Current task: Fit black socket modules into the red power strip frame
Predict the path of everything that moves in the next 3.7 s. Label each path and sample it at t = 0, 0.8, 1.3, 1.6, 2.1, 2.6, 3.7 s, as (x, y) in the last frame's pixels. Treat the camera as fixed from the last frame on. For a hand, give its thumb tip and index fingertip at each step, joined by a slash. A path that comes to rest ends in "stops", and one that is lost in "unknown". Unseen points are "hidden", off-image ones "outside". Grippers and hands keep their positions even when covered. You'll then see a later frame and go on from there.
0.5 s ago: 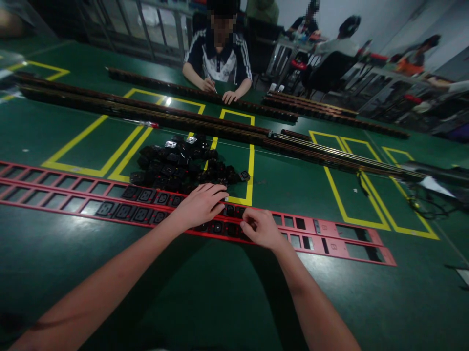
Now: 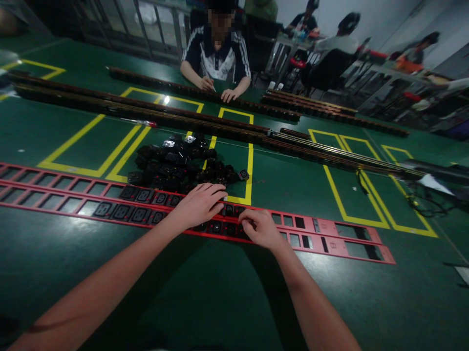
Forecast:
right hand: (245, 222)/(239, 225) (250, 222)/(244, 227) (252, 224)/(251, 233) (247, 222)/(242, 223) (250, 225)/(243, 226) (251, 225)/(242, 223) (248, 208)/(242, 203)

